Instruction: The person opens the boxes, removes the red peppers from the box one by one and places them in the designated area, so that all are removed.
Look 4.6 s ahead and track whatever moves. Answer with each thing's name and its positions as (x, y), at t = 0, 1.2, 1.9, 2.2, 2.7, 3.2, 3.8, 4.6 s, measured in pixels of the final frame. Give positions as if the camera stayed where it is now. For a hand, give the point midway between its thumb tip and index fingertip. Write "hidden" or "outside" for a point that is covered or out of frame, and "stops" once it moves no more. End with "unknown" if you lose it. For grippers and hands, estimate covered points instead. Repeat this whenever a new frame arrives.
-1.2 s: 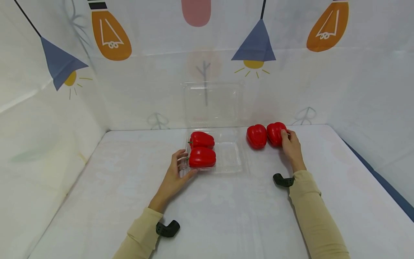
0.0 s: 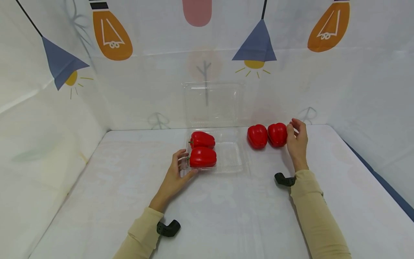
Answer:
right hand: (295, 121) (266, 122) (250, 128) (245, 130) (232, 138) (224, 144) (213, 154) (210, 158)

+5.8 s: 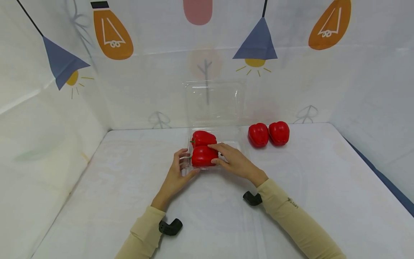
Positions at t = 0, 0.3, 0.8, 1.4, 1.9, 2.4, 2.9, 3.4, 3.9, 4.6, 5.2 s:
red bell pepper: (205, 156) (205, 155) (205, 155) (206, 155) (206, 155) (206, 154) (208, 153) (212, 151) (217, 147) (226, 143) (230, 143)
right hand: (210, 156) (210, 156) (211, 154) (211, 156) (212, 154) (213, 154) (214, 151) (217, 151) (222, 147) (231, 143) (236, 143)

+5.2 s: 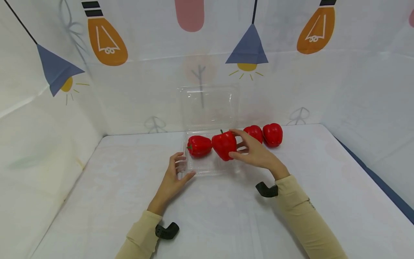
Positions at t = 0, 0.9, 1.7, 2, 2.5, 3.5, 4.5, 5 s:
red bell pepper: (224, 145) (236, 145) (244, 145) (248, 145) (253, 145) (257, 150) (260, 155) (259, 154)
right hand: (231, 145) (242, 143) (251, 144) (254, 143) (260, 143) (264, 150) stops

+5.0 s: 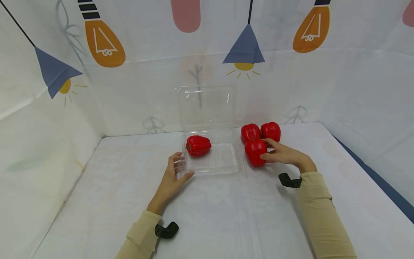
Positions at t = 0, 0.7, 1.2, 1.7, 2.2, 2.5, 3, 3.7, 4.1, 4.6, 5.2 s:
right hand: (263, 151) (264, 151) (265, 151) (266, 150) (267, 141) (266, 137) (254, 138) (229, 151) (222, 153) (217, 153) (211, 153)

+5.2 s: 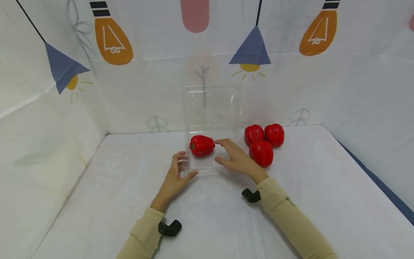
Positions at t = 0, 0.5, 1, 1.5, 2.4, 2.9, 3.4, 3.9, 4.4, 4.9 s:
red bell pepper: (202, 145) (202, 145) (202, 145) (201, 146) (202, 148) (205, 148) (209, 148) (213, 148) (219, 148) (228, 146)
right hand: (215, 152) (208, 151) (202, 145) (198, 145) (197, 148) (200, 148) (205, 148) (210, 149) (217, 149) (225, 146)

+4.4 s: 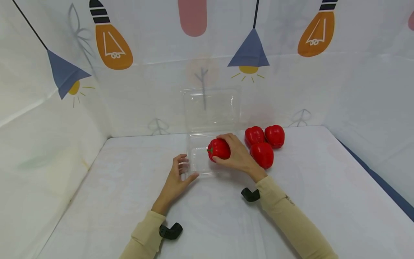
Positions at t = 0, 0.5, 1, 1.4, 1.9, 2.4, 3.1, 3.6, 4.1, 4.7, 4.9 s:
red bell pepper: (219, 150) (228, 148) (235, 144) (242, 141) (248, 138) (252, 138) (265, 135) (273, 134) (277, 136) (281, 142) (282, 143)
right hand: (216, 151) (225, 148) (233, 143) (241, 139) (249, 135) (255, 133) (272, 127) (280, 125) (286, 126) (288, 130) (289, 131)

